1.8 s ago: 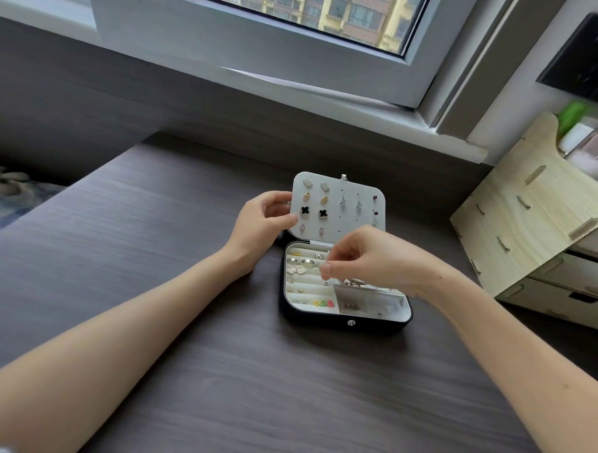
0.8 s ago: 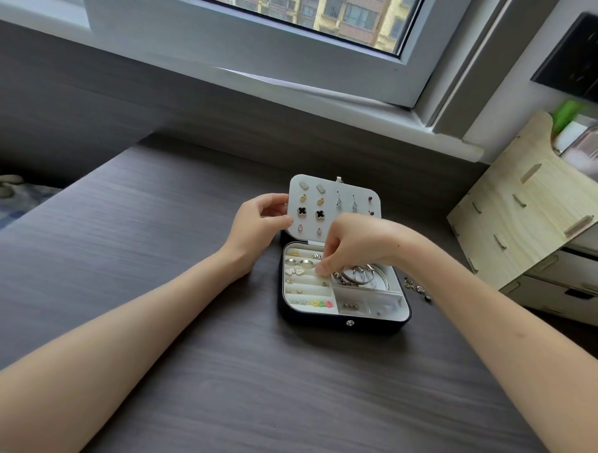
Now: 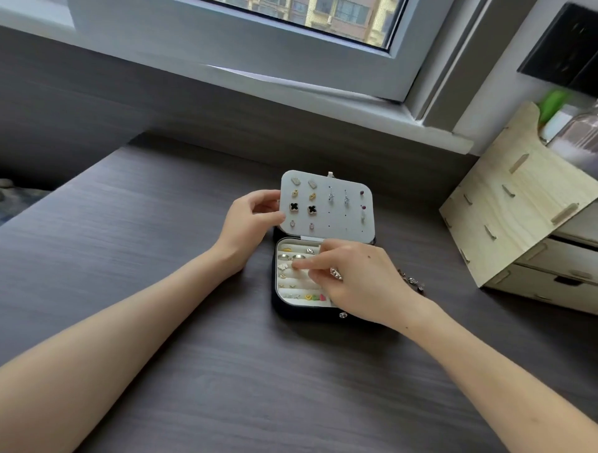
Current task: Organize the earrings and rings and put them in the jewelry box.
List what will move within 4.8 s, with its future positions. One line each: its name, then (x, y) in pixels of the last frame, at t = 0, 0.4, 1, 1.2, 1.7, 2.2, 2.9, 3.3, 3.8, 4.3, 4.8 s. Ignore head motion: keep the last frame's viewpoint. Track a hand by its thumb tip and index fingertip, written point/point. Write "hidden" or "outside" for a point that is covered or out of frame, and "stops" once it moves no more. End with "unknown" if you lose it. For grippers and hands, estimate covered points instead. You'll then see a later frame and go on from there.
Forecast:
black jewelry box: (328, 248) (332, 250) (335, 247) (340, 247) (340, 247) (340, 247) (340, 247) (339, 245) (340, 255) stops
dark round stud earring: hidden hidden (425, 258) (377, 205) (318, 196) (322, 199) (343, 221) (337, 212) hidden hidden hidden
left hand: (285, 218)/(291, 196) (286, 217)/(291, 193) (285, 198)/(289, 183) (304, 188)/(311, 180) (317, 191)/(318, 199) (322, 193)/(322, 199) (310, 182)/(313, 190) (300, 172)/(307, 179) (307, 204)/(302, 210) (340, 229)/(337, 235) (337, 230)/(339, 238)
right hand: (306, 264)/(284, 256) (426, 273)/(419, 271) (429, 258)/(422, 261) (377, 207)/(371, 206) (320, 193)/(315, 192) (323, 196)/(316, 205) (344, 220)/(344, 224) (337, 217)/(343, 218) (337, 218)/(365, 216) (363, 223)/(373, 239) (361, 221)/(373, 239)

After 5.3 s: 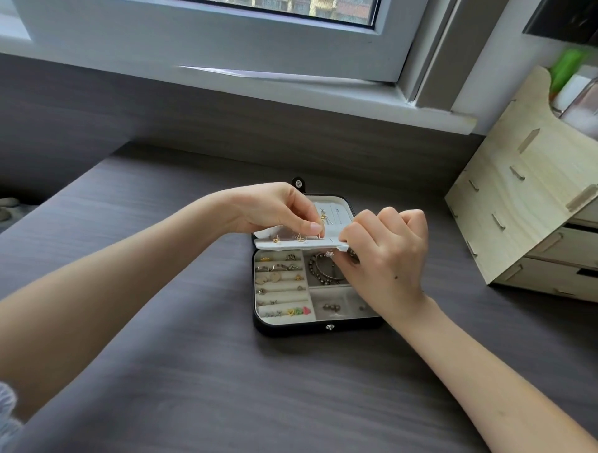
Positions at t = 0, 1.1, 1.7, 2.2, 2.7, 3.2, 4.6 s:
black jewelry box: (314, 267) (314, 266) (315, 266) (320, 262) (316, 250) stops
dark round stud earring: hidden hidden hidden hidden hidden (411, 271) (290, 199)
left hand: (322, 233)/(320, 239) (321, 231)/(323, 232) (324, 232)/(321, 233) (302, 176)/(305, 199) (276, 186)/(277, 156) (281, 196)/(292, 166) (297, 189)/(294, 203)
right hand: (341, 224)/(354, 240) (344, 223)/(355, 241) (345, 222)/(356, 239) (315, 218)/(341, 192) (420, 255)/(411, 256) (414, 267)/(408, 270) (286, 199)/(291, 205)

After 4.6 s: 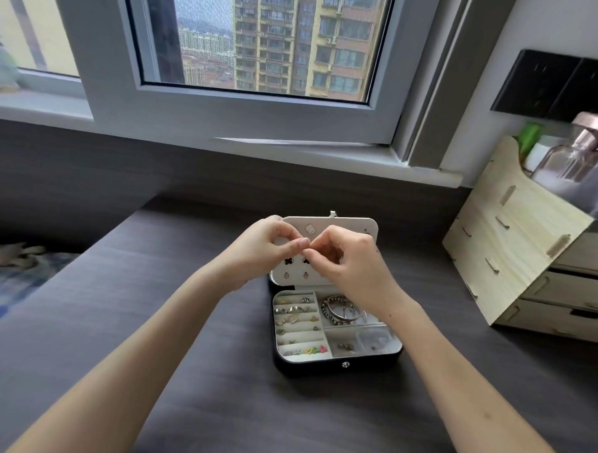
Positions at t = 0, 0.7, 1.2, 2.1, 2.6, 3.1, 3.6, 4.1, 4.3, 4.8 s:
black jewelry box: (331, 294) (330, 294) (328, 294) (331, 307) (331, 308) (330, 309) (329, 309) (330, 306) stops
dark round stud earring: (306, 248) (339, 263) (340, 259) hidden hidden hidden hidden hidden hidden hidden
left hand: (311, 240)/(309, 252) (293, 219)/(295, 233) (285, 213)/(286, 226) (333, 253)/(327, 265) (353, 267)/(348, 278) (356, 270)/(351, 281) (359, 273)/(351, 277) (359, 276)/(355, 276) (360, 275)/(353, 276) (351, 274)/(353, 277)
right hand: (303, 249)/(307, 254) (337, 259)/(341, 261) (339, 259)/(343, 262) (348, 275)/(381, 273) (353, 276)/(385, 277) stops

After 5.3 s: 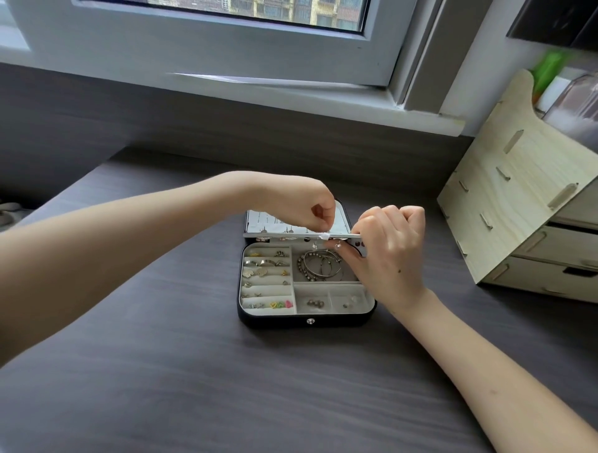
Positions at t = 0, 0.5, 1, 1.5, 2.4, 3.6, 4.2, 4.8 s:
black jewelry box: (305, 262) (305, 262) (305, 261) (303, 246) (303, 248) (302, 248) (291, 240) (264, 259)
silver stud earring: hidden hidden hidden (385, 273) (372, 235) hidden hidden hidden
small metal earring: hidden hidden hidden hidden (384, 280) hidden (371, 252) (315, 272)
left hand: (327, 225)/(326, 229) (328, 225)/(313, 227) (331, 215)/(323, 225) (257, 197)/(268, 197) (271, 209)/(281, 200) (252, 203)/(242, 187) (232, 206)/(220, 180) (200, 220)/(185, 195)
right hand: (331, 229)/(364, 234) (332, 229)/(365, 234) (326, 227)/(361, 225) (352, 190)/(363, 172) (383, 230)/(378, 238) (338, 247)/(327, 245) (377, 249)/(376, 257) (315, 274)/(327, 275)

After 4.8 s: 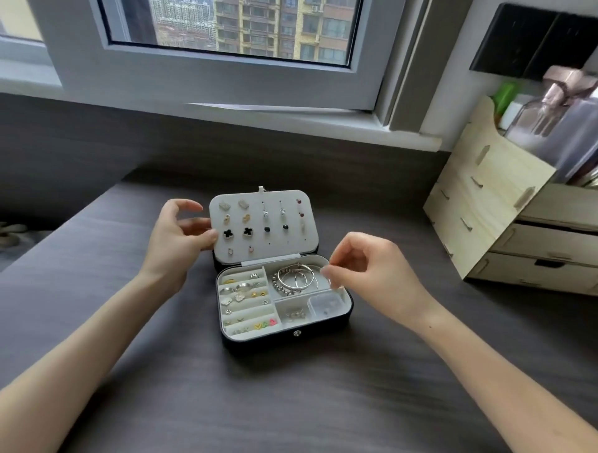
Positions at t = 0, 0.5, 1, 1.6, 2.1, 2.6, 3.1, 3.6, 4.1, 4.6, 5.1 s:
small metal earring: (323, 269) (253, 293) (249, 306) (259, 294) hidden hidden hidden hidden hidden hidden hidden
small metal earring: hidden hidden hidden hidden hidden (373, 267) (237, 301) (228, 308) hidden hidden hidden
right hand: (324, 271)/(334, 271) (254, 291)/(248, 296) (244, 302)/(241, 306) (254, 290)/(258, 297) (290, 270)/(292, 277) (376, 263)/(375, 268) (236, 301)/(237, 298) (228, 303)/(244, 299) (244, 296)/(234, 264) (246, 291)/(239, 268) (389, 267)/(383, 265)

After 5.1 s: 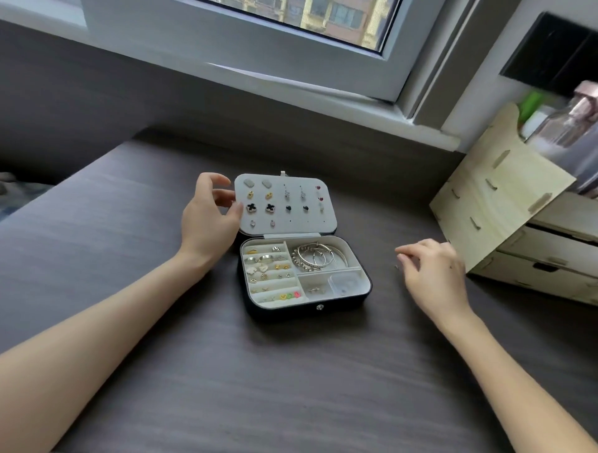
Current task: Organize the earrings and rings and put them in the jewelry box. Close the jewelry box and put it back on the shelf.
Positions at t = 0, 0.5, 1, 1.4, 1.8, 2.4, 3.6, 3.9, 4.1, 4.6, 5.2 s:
black jewelry box: (295, 243) (296, 243) (296, 244) (295, 244) (296, 243) (295, 243) (297, 249) (298, 250) (300, 249) (310, 248) (312, 277)
tiny stud earring: (397, 267) (354, 250) (277, 282) hidden hidden hidden hidden hidden hidden hidden hidden
silver ball stud earring: (410, 272) (410, 272) (410, 272) (410, 272) (410, 272) (336, 265) hidden hidden hidden hidden hidden
left hand: (242, 200)/(229, 182) (241, 202)/(229, 183) (242, 202)/(229, 181) (242, 202)/(228, 181) (242, 202)/(228, 182) (240, 203)/(227, 182) (241, 209)/(226, 185) (247, 190)/(240, 192) (263, 169)/(268, 174) (273, 161)/(288, 155) (264, 299)/(279, 271)
right hand: (402, 256)/(396, 253) (353, 251)/(350, 256) (273, 276)/(277, 285) (276, 273)/(285, 271) (418, 268)/(409, 261) (332, 268)/(330, 267) (331, 201)/(336, 204) (326, 201)/(320, 214) (333, 183)/(331, 193) (332, 176)/(327, 164) (335, 299)/(320, 282)

